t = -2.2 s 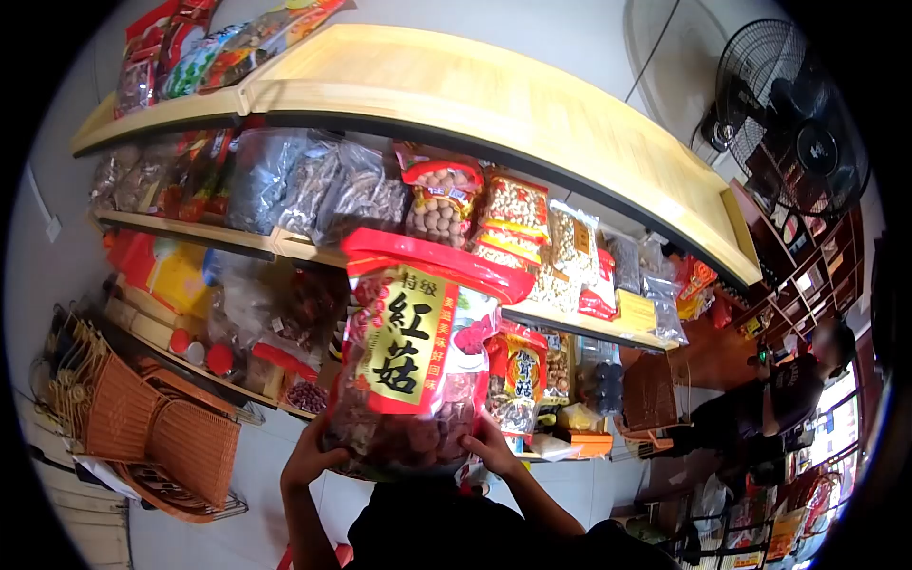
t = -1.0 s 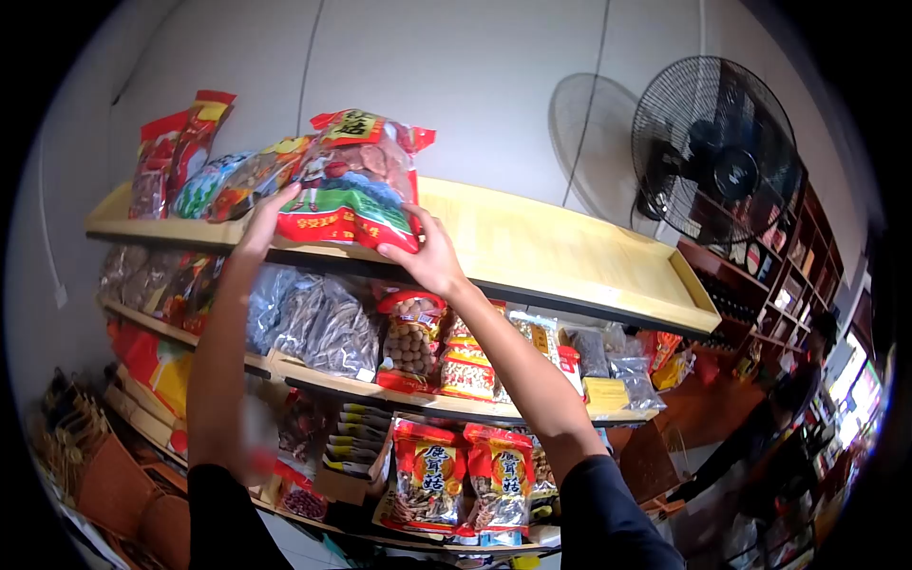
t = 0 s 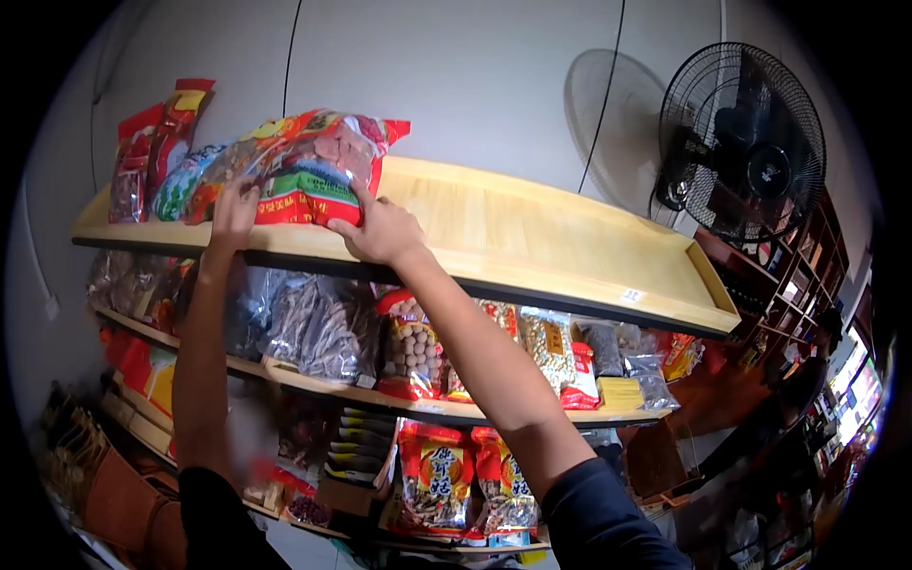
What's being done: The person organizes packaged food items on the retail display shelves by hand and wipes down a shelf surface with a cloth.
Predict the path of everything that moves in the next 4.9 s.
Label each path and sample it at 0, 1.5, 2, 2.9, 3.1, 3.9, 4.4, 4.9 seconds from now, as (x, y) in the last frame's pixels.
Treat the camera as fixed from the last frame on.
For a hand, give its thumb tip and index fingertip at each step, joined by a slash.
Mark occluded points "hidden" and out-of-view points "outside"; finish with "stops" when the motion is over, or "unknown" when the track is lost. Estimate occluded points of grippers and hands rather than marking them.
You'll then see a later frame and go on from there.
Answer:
red bag of red mushrooms (紅菇): (322, 171) (321, 202) stops
left hand: (254, 186)/(252, 178) outside outside outside/(445, 536) (424, 500)/(438, 473) (413, 551)/(417, 552) (494, 512)/(483, 507) (504, 495)/(490, 495)
right hand: (332, 224)/(363, 185) outside outside outside outside (732, 505)/(747, 490) (668, 462)/(662, 451) (532, 501)/(531, 491)

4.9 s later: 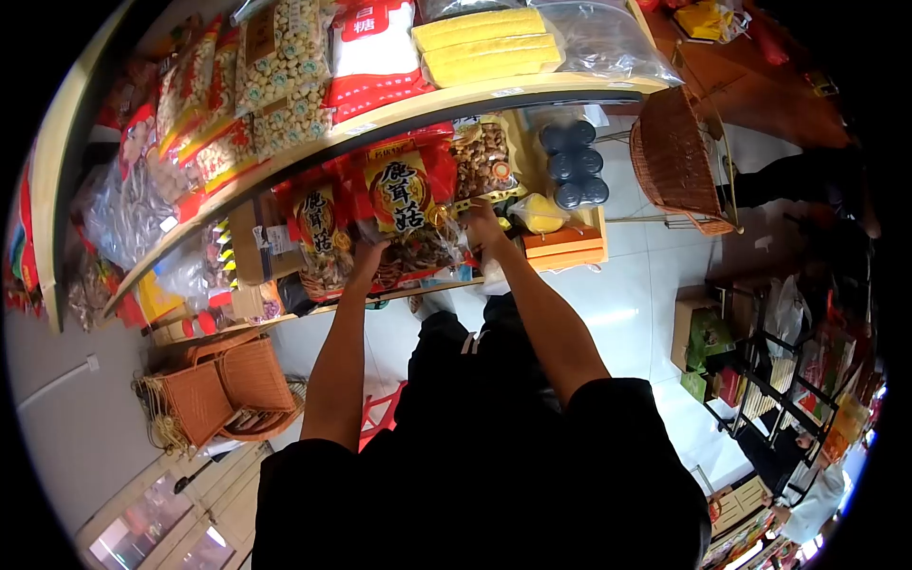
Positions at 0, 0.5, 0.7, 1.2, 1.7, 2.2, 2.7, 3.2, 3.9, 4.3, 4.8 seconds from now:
red and yellow bag of antler mushrooms (鹿茸菇): (409, 211) (408, 213) (410, 225) (390, 244) (331, 303) (288, 324) (254, 340) (249, 361) (230, 372) (192, 375) (49, 322)
left hand: (388, 236)/(380, 235) (373, 238)/(372, 237) (373, 248)/(372, 242) (356, 286)/(356, 276) (298, 346)/(298, 333) (269, 376)/(267, 364) (241, 404)/(241, 371) (253, 410)/(261, 378) (243, 416)/(236, 393) (213, 435)/(203, 396) (79, 399)/(69, 355)
right hand: (457, 222)/(461, 202) (437, 218)/(444, 201) (443, 227)/(449, 206) (439, 256)/(441, 225) (382, 301)/(373, 298) (322, 332)/(316, 331) (290, 367)/(288, 339) (269, 387)/(264, 347) (260, 411)/(250, 355) (236, 428)/(215, 382) (87, 428)/(48, 378)

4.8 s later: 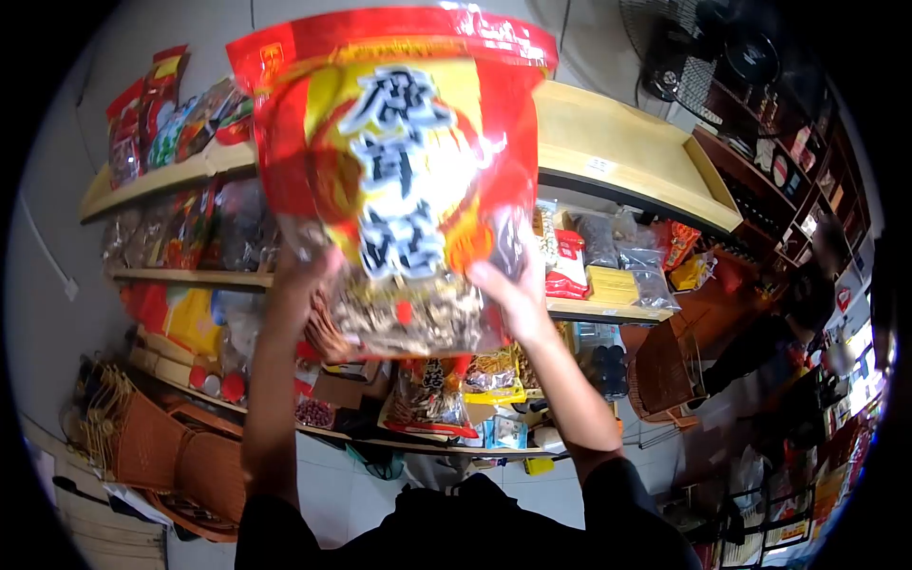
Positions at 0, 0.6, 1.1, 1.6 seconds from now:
red and yellow bag of antler mushrooms (鹿茸菇): (399, 185) (412, 47) (401, 45) (402, 83)
left hand: (337, 251)/(320, 221) (362, 21)/(362, 31) (364, 21)/(367, 26) (365, 51)/(358, 55)
right hand: (469, 266)/(488, 206) (470, 27)/(466, 31) (442, 29)/(458, 29) (427, 59)/(452, 68)

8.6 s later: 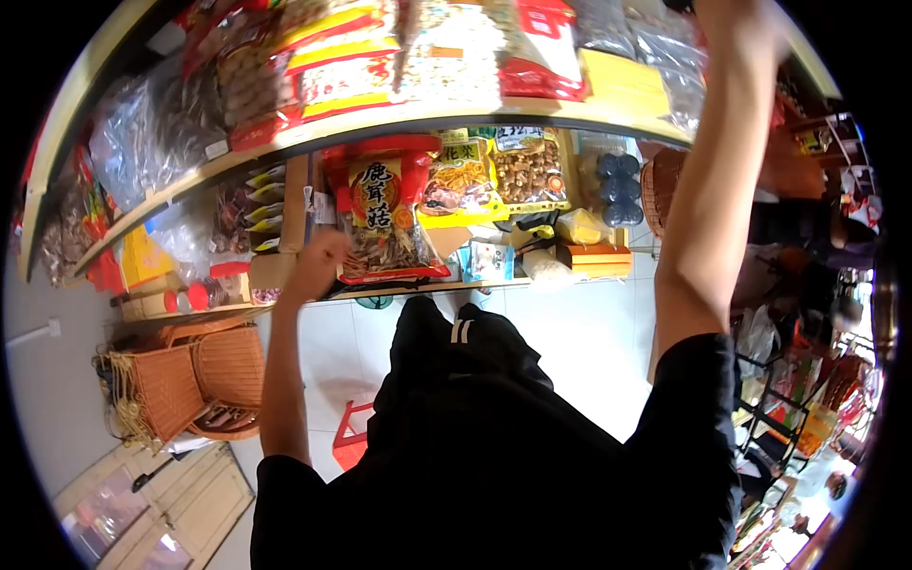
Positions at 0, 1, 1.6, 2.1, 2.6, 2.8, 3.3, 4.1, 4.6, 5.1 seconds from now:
red and yellow bag of antler mushrooms (鹿茸菇): (382, 209) (377, 209) (368, 231) (377, 248) (382, 258) (373, 269) (396, 320) (485, 335) (485, 71) hidden
left hand: (349, 268)/(351, 258) (360, 258)/(356, 251) (364, 273)/(371, 270) (357, 304)/(361, 274) (349, 325)/(350, 300) (334, 345)/(333, 314) (331, 503)/(299, 397) (383, 395)/(411, 348) (290, 332)/(272, 212) unknown

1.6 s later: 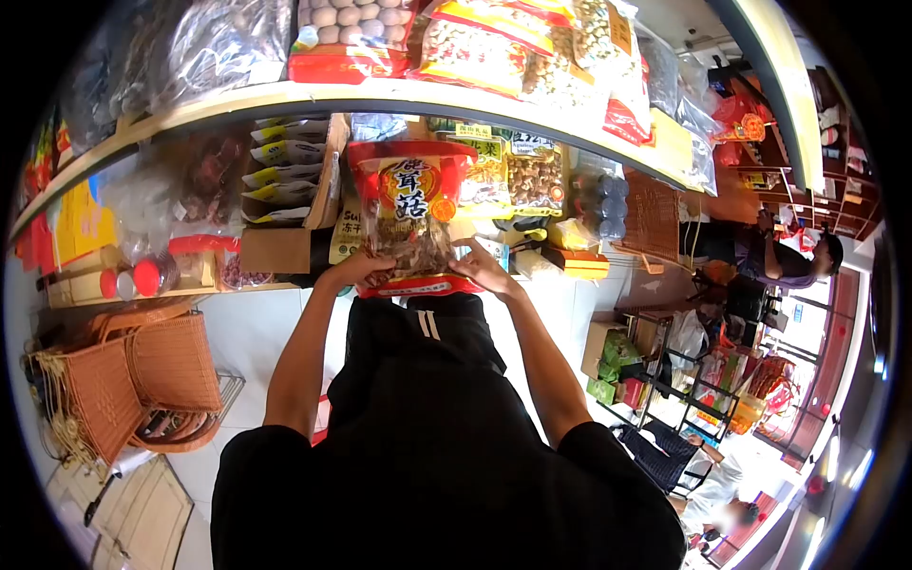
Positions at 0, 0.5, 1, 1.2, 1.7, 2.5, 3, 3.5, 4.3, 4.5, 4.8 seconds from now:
red and yellow bag of antler mushrooms (鹿茸菇): (410, 217) (450, 240) (479, 254) (488, 268) (563, 326) (653, 339) (804, 266) hidden hidden hidden hidden
left hand: (395, 262)/(393, 259) (414, 299)/(409, 264) (427, 324)/(419, 296) (432, 350)/(422, 313) (526, 517)/(460, 419) (531, 398)/(545, 350) (665, 350)/(690, 248) unknown
right hand: (449, 263)/(455, 245) (511, 281)/(499, 253) (518, 305)/(511, 269) (517, 325)/(519, 280) (543, 392)/(533, 330) (676, 425)/(698, 362) (700, 412)/(784, 389) unknown

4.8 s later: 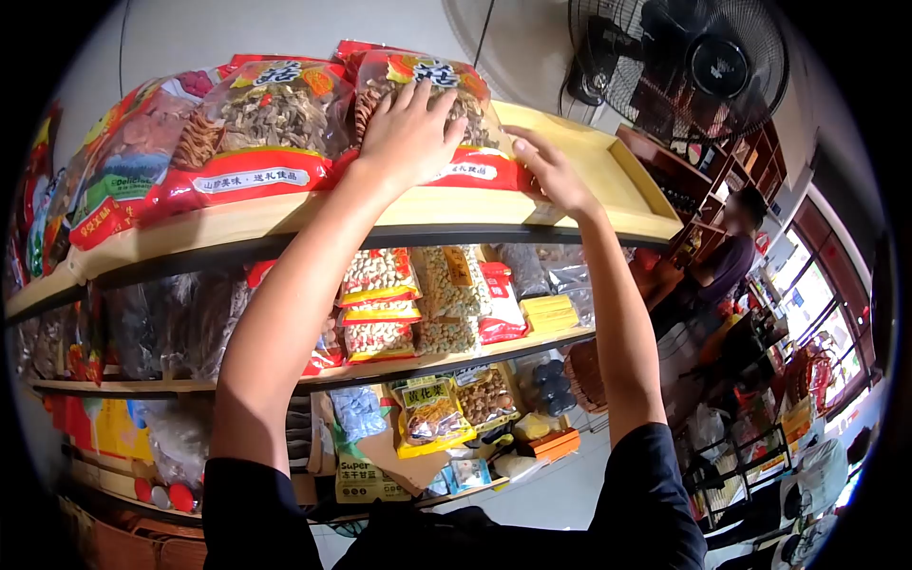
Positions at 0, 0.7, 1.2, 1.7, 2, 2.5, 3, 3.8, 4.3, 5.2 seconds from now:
red and yellow bag of antler mushrooms (鹿茸菇): (425, 121) (429, 142) (429, 142) hidden hidden hidden hidden hidden hidden hidden
left hand: (460, 119)/(447, 85) (390, 181)/(400, 169) outside/(403, 567) outside outside/(431, 567) (383, 428)/(390, 422) (380, 481)/(377, 483) (400, 470)/(398, 473) (402, 446)/(400, 449) (403, 415)/(399, 420)
right hand: (516, 144)/(504, 134) (521, 141)/(513, 152) (518, 141)/(517, 143) (520, 141)/(521, 134) (518, 139)/(517, 133) (553, 143)/(550, 144) (496, 392)/(486, 397) (460, 477)/(459, 473) (464, 437)/(474, 427) (460, 439)/(466, 430)

